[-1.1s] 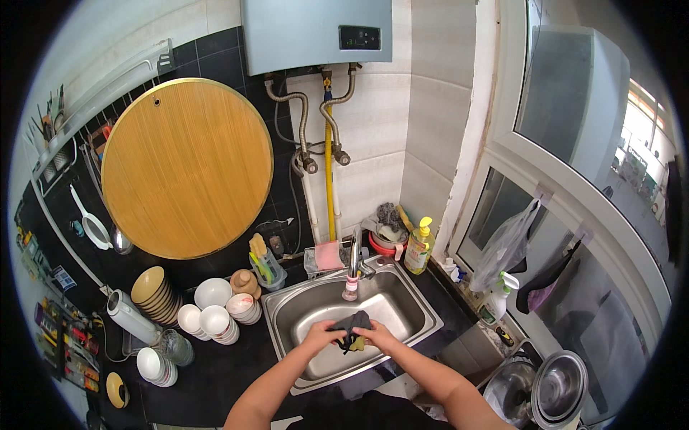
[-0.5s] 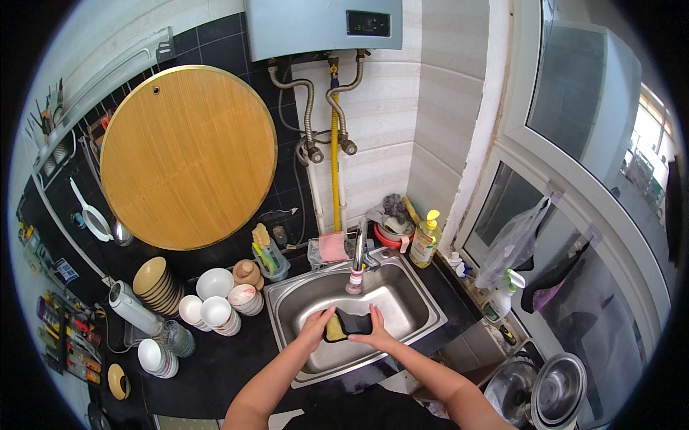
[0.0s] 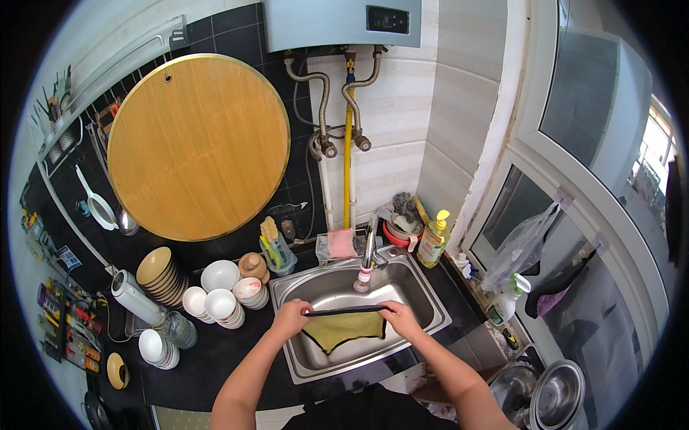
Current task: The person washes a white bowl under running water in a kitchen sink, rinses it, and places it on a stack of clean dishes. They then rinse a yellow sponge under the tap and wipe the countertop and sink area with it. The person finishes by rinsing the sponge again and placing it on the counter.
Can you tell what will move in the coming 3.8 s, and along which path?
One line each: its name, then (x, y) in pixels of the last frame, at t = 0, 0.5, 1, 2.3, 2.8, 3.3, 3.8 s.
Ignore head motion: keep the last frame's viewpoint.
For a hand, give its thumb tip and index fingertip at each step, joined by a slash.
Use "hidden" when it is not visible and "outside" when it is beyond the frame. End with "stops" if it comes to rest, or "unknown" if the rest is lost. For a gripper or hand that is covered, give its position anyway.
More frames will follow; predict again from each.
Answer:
yellow and dark grey cleaning cloth: (344, 328) (352, 321) (380, 368) (458, 311) (450, 296) (446, 299) hidden
left hand: (310, 321)/(308, 313) (319, 317)/(316, 311) (351, 376)/(352, 371) (352, 350)/(353, 336) (345, 350)/(340, 333) (285, 381)/(270, 366) (226, 412)/(210, 401)
right hand: (382, 312)/(378, 306) (393, 309)/(390, 305) (410, 361)/(411, 361) (438, 323)/(439, 310) (429, 295)/(435, 281) (359, 327)/(356, 318) (268, 358)/(260, 344)

